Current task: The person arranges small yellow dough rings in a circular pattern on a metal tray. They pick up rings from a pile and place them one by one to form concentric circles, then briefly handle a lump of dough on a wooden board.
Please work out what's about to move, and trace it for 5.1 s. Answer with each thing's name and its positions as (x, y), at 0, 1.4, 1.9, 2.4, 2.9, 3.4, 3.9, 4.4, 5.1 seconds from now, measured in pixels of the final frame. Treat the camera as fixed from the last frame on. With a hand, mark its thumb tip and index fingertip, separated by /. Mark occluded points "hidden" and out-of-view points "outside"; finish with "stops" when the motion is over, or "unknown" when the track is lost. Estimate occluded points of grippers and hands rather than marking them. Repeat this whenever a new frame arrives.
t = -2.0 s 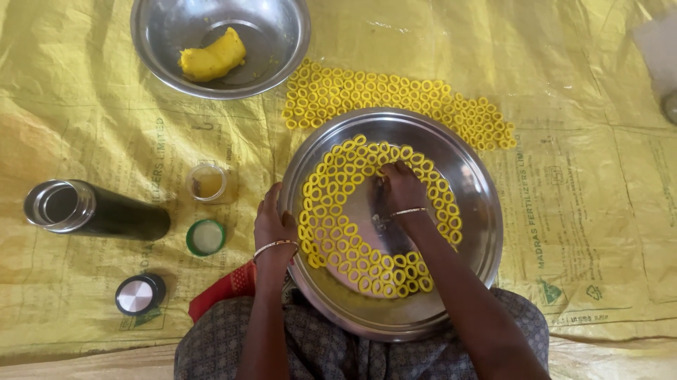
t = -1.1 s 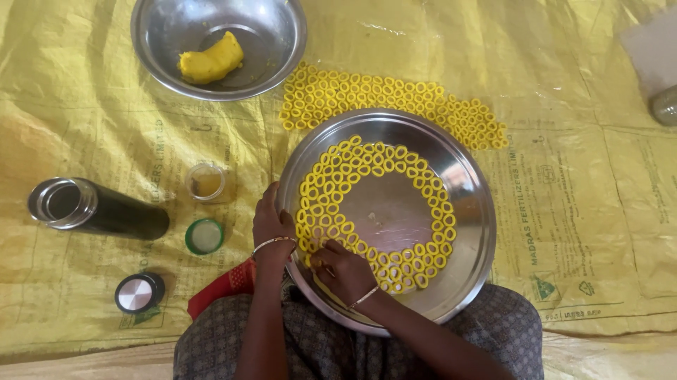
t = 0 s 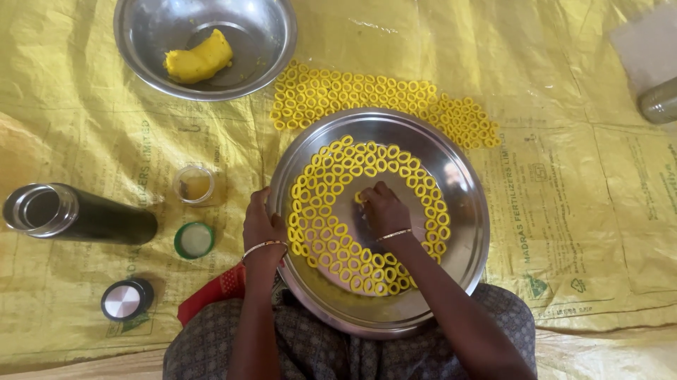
small yellow dough ring: (360, 197) (378, 176) (369, 174) hidden hidden hidden hidden hidden hidden
small yellow dough ring: hidden hidden (331, 269) (368, 207) (379, 174) (376, 175) hidden hidden hidden
small yellow dough ring: hidden hidden hidden hidden hidden hidden (326, 291) (375, 205) (385, 178)
right hand: (366, 204)/(364, 199) (381, 188)/(378, 180) (335, 281)/(334, 277) (371, 213)/(373, 207) (382, 176)/(380, 172) (374, 182)/(373, 177) (328, 293)/(328, 285) (383, 213)/(381, 207) (386, 185)/(388, 183)

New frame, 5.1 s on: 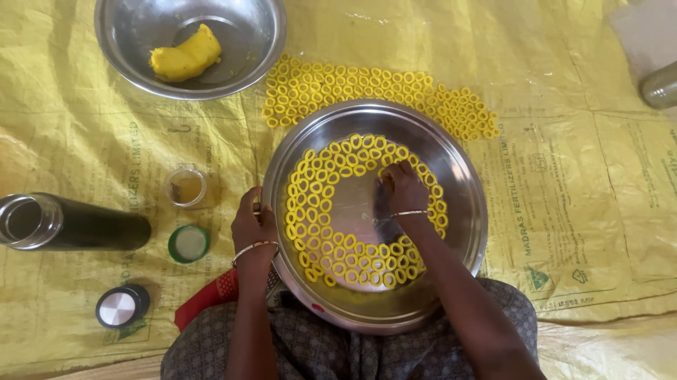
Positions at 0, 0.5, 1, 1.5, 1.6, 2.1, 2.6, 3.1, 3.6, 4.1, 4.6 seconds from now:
small yellow dough ring: hidden hidden (333, 283) (335, 285) (335, 285) (377, 247) (384, 175) (386, 169) (375, 168) (373, 170) (381, 171)
right hand: (383, 179)/(385, 177) (381, 176)/(383, 173) (339, 284)/(338, 280) (340, 289)/(340, 285) (340, 288)/(341, 285) (378, 256)/(376, 248) (387, 179)/(389, 174) (385, 176)/(384, 171) (375, 176)/(376, 171) (377, 179)/(379, 173) (384, 176)/(387, 174)

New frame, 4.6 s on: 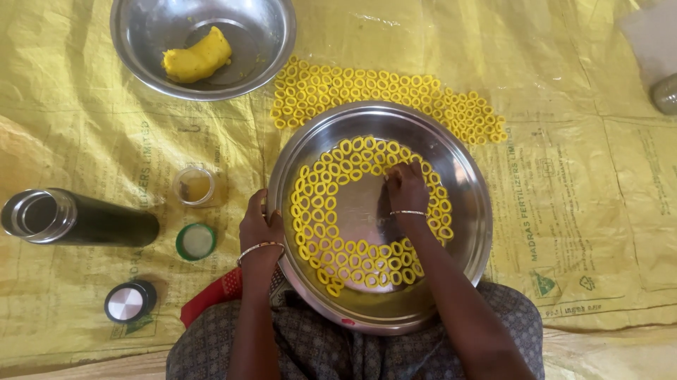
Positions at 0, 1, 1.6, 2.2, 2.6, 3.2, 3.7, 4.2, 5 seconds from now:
small yellow dough ring: (333, 289) (358, 243) (396, 175) (397, 175) (397, 173) (397, 173) (397, 173) (397, 173) hidden
small yellow dough ring: hidden (339, 283) (339, 283) (339, 283) (340, 282) (394, 218) (407, 208) (419, 181) (400, 173)
right hand: (390, 176)/(393, 174) (364, 252)/(363, 245) (399, 180)/(400, 178) (397, 181)/(400, 174) (348, 289)/(345, 279) (399, 225)/(397, 219) (409, 211)/(412, 209) (418, 180)/(419, 174) (409, 185)/(401, 173)

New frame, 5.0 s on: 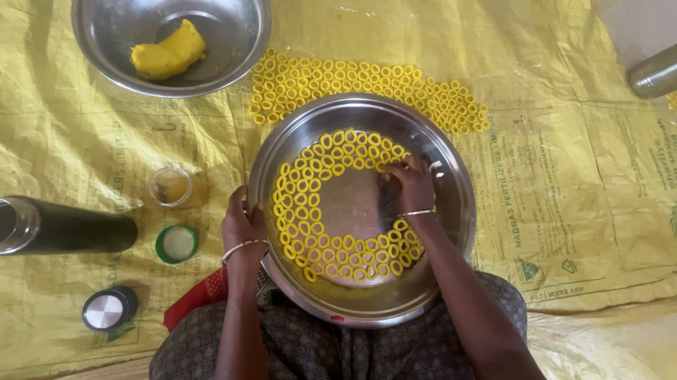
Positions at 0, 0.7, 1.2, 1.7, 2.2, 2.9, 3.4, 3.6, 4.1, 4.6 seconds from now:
small yellow dough ring: hidden hidden hidden (300, 262) (290, 254) (414, 192) (406, 186) (405, 184) hidden hidden
right hand: (394, 179)/(385, 167) (402, 178)/(400, 171) (385, 195)/(379, 187) (305, 262)/(300, 252) (293, 261)/(292, 253) (406, 189)/(409, 184) (403, 187)/(405, 185) (404, 186)/(406, 182) (293, 171)/(292, 165) (303, 162)/(306, 156)

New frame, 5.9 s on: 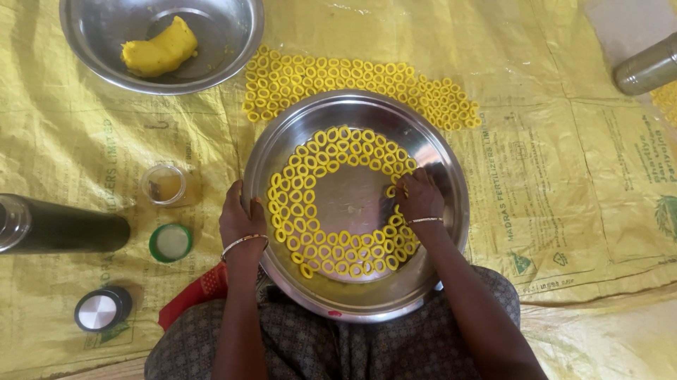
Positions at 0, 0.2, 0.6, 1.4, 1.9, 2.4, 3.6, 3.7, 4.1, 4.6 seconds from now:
small yellow dough ring: (391, 191) (381, 191) (327, 188) (288, 175) hidden hidden hidden hidden hidden hidden
small yellow dough ring: hidden hidden hidden hidden (338, 179) (338, 181) (349, 175) stops
right hand: (398, 190)/(402, 187) (388, 192)/(391, 187) (334, 185)/(341, 184) (286, 183)/(283, 171) (343, 181)/(351, 175) (340, 179)/(347, 176) (357, 175)/(362, 173) (354, 173)/(359, 171) (352, 172)/(357, 168) (359, 173)/(362, 168)

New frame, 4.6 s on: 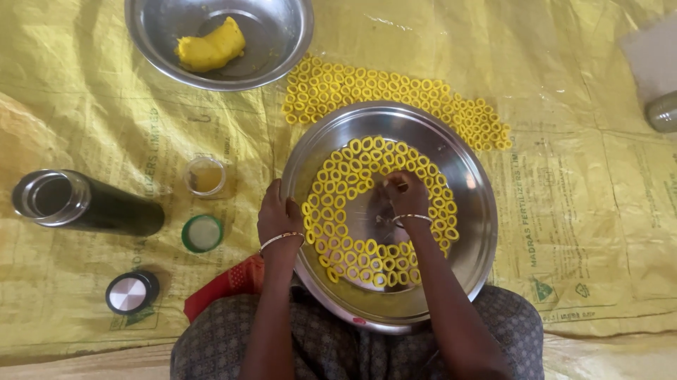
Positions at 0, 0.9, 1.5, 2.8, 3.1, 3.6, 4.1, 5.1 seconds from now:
small yellow dough ring: hidden hidden hidden hidden hidden hidden (310, 215) (402, 187)
right hand: (387, 182)/(390, 177) (388, 181)/(388, 178) (378, 179)/(379, 176) (389, 190)/(391, 190) (387, 185)/(388, 184) (353, 207)/(352, 195) (318, 217)/(314, 205) (402, 186)/(409, 186)

